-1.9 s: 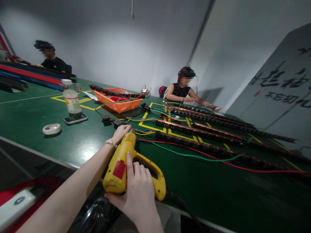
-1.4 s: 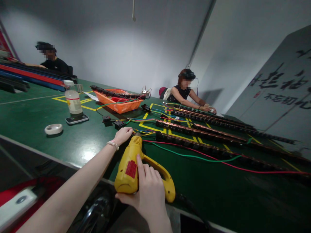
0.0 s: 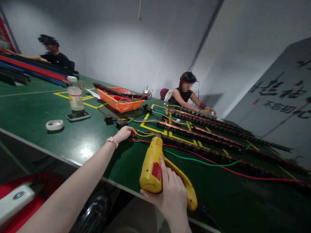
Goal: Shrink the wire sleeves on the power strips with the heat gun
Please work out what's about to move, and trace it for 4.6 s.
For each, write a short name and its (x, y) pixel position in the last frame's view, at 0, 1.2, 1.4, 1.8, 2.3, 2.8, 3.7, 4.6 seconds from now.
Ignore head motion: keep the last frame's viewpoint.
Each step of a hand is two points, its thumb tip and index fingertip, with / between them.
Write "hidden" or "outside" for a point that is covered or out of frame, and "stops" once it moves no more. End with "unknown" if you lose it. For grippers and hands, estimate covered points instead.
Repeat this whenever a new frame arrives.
yellow heat gun: (155, 166) (128, 166) (129, 166) (144, 168) (158, 168) (136, 166) (126, 165) (129, 164)
right hand: (141, 189)/(163, 158) (114, 201)/(133, 157) (118, 204)/(135, 159) (136, 201)/(149, 161) (154, 192)/(165, 165) (126, 197)/(142, 164) (115, 197)/(132, 162) (110, 202)/(137, 152)

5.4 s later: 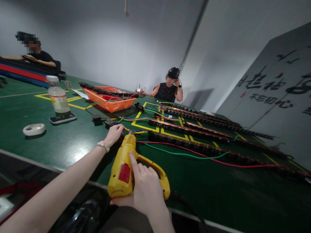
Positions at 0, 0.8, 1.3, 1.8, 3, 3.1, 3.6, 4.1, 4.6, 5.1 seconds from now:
yellow heat gun: (126, 166) (147, 165) (119, 165) (122, 164) (133, 164) (128, 165) (115, 165) (135, 165) (146, 162) (123, 166)
right hand: (110, 205)/(132, 152) (135, 192)/(154, 153) (93, 206)/(127, 152) (101, 205)/(128, 151) (115, 201)/(140, 153) (107, 204)/(135, 153) (90, 207)/(123, 151) (118, 202)/(142, 153) (131, 190)/(153, 152) (101, 208)/(131, 153)

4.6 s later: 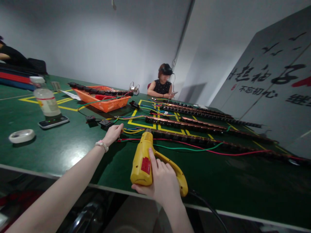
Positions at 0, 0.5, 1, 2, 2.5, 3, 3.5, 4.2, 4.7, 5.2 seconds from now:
yellow heat gun: (145, 160) (122, 166) (116, 167) (140, 161) (117, 163) (111, 160) (114, 165) (143, 161) (122, 164) (114, 162)
right hand: (132, 188)/(151, 149) (103, 209)/(129, 152) (93, 211)/(122, 152) (128, 188)/(148, 149) (94, 199)/(124, 151) (87, 197)/(118, 148) (90, 207)/(120, 151) (130, 185)/(151, 148) (102, 200)/(130, 150) (92, 198)/(122, 149)

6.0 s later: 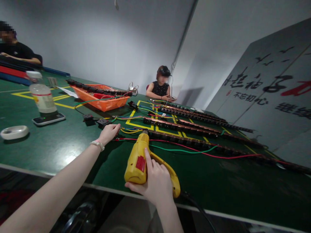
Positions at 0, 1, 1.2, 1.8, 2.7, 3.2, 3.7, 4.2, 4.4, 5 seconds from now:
yellow heat gun: (140, 159) (141, 160) (141, 160) (125, 160) (126, 159) (132, 159) (118, 160) (122, 158) (130, 158) (133, 159)
left hand: (121, 125)/(118, 134) (122, 131)/(123, 129) (122, 131)/(124, 129) (122, 126)/(123, 125) stops
right hand: (126, 184)/(148, 148) (127, 185)/(149, 148) (127, 186)/(148, 148) (105, 190)/(131, 148) (109, 187)/(133, 147) (115, 189)/(140, 148) (96, 194)/(126, 147) (106, 190)/(129, 146) (116, 187)/(137, 148) (116, 186)/(141, 147)

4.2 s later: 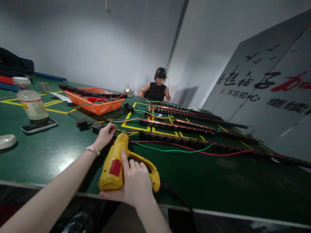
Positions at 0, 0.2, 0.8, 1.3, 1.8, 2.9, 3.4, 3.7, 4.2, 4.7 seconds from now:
yellow heat gun: (117, 162) (125, 162) (128, 163) (110, 164) (120, 162) (112, 164) (115, 163) (127, 163) (129, 164) (111, 165)
bunch of colored power strip wires: (130, 133) (124, 133) (126, 133) (129, 133) (123, 132) (130, 134) (129, 134) (124, 133) (125, 134) (128, 134)
right hand: (101, 197)/(124, 150) (111, 194)/(132, 150) (111, 193)/(136, 150) (90, 201)/(118, 150) (102, 197)/(127, 150) (91, 202)/(121, 151) (98, 198)/(121, 151) (116, 193)/(133, 151) (115, 193)/(136, 151) (89, 205)/(119, 152)

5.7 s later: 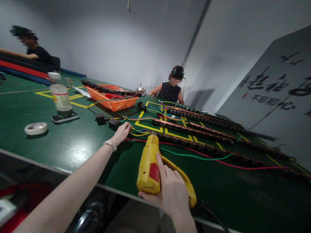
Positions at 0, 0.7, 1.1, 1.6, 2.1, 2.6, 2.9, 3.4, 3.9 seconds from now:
yellow heat gun: (152, 165) (155, 168) (151, 165) (142, 162) (126, 160) (132, 161) (147, 161) (148, 163) (132, 160)
left hand: (130, 126)/(132, 128) (133, 132)/(133, 129) (136, 128)/(134, 127) (136, 127)/(135, 128) (135, 124)/(133, 129) (135, 126)/(134, 129) (135, 127)/(135, 127) (133, 126)/(133, 129) (132, 127)/(134, 129)
right hand: (139, 193)/(159, 154) (142, 199)/(162, 156) (136, 192)/(160, 154) (126, 187)/(151, 150) (107, 194)/(134, 149) (119, 189)/(139, 150) (135, 185)/(153, 150) (140, 189)/(154, 152) (126, 182)/(138, 149)

